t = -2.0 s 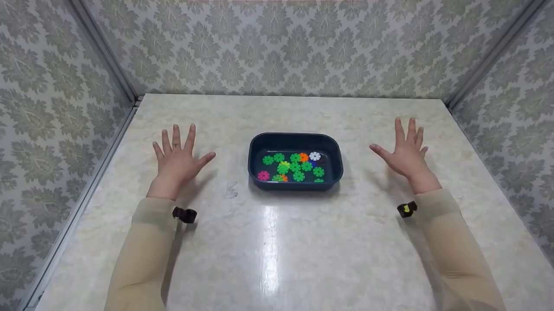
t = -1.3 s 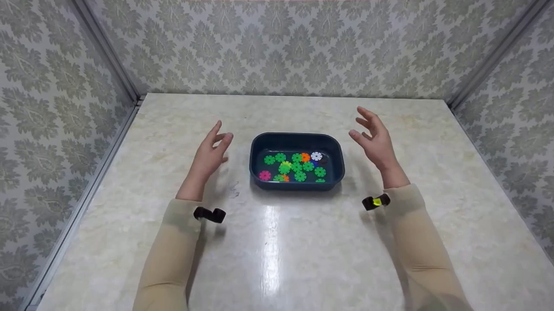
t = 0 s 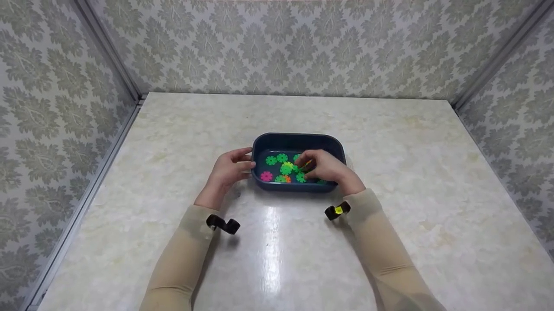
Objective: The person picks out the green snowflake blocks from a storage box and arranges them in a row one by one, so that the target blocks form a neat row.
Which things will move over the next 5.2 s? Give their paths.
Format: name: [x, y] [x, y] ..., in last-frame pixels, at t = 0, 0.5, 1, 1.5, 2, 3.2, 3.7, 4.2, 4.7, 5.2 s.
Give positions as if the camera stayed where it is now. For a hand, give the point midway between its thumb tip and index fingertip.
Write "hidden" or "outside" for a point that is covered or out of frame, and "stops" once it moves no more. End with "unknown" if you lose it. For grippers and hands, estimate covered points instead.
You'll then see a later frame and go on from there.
green snowflake block: [301, 177] [301, 177] [300, 178] [310, 162] [328, 147] [348, 156] stops
right hand: [295, 170] [294, 175] [294, 174] [305, 159] [324, 145] [346, 153] [347, 153] [348, 150] [349, 140] [333, 134]

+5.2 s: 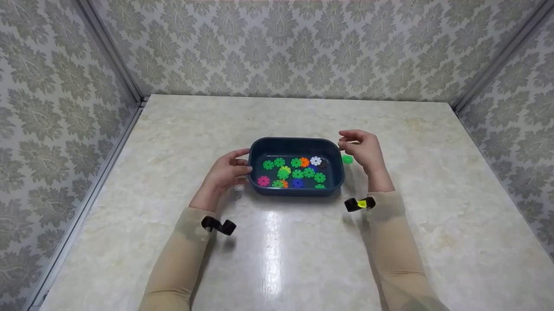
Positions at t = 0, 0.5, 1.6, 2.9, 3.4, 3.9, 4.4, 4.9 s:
green snowflake block: [277, 184] [277, 184] [277, 184] [275, 183] [276, 183] [278, 178] [300, 163] [323, 152]
right hand: [334, 136] [302, 147] [270, 179] [272, 180] [272, 181] [275, 175] [299, 158] [320, 149]

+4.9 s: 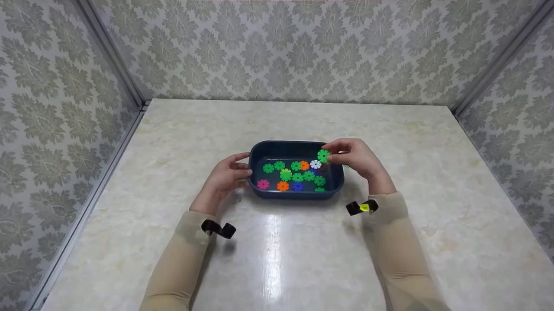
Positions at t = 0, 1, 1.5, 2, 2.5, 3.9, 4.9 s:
green snowflake block: [323, 155] [357, 151] [360, 160] stops
right hand: [320, 152] [355, 149] [356, 157] [357, 159] [357, 159] [356, 147] [314, 163]

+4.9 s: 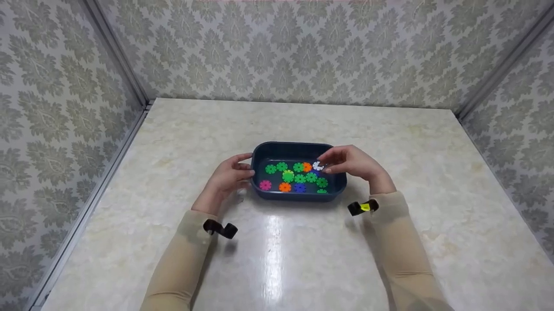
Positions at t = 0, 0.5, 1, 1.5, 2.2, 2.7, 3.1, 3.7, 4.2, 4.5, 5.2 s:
green snowflake block: [322, 191] [322, 191] [318, 189] [314, 186] [327, 164] [348, 155] [360, 151] [371, 153] [373, 160] [373, 164] [372, 166]
right hand: [317, 164] [314, 186] [312, 184] [309, 181] [323, 160] [344, 152] [358, 149] [367, 152] [369, 159] stops

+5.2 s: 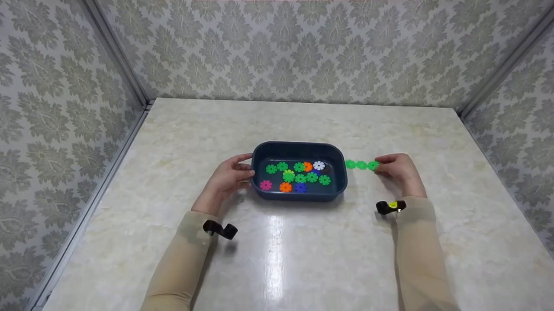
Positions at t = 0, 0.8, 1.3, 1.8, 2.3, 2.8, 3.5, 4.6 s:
green snowflake block: [288, 177] [288, 177] [288, 177] [288, 177] [288, 177] [288, 177] [290, 180] [314, 166]
right hand: [369, 162] [367, 150] [355, 146] [328, 147] [294, 159] [284, 173] [283, 179] [309, 162]

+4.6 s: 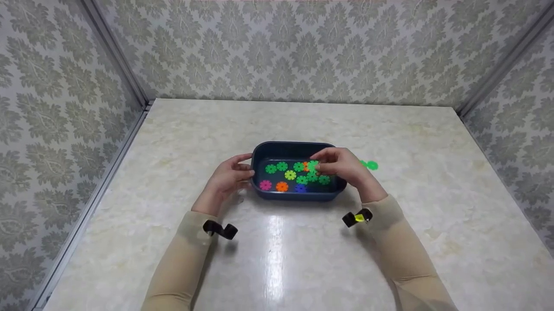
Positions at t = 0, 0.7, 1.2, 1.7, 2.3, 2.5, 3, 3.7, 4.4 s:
green snowflake block: [313, 166] [333, 157] [348, 152] [367, 150] [383, 157] [384, 160] [385, 165] stops
right hand: [309, 162] [329, 155] [345, 149] [364, 148] [380, 154] [381, 158] [381, 162] [383, 161] [378, 147]

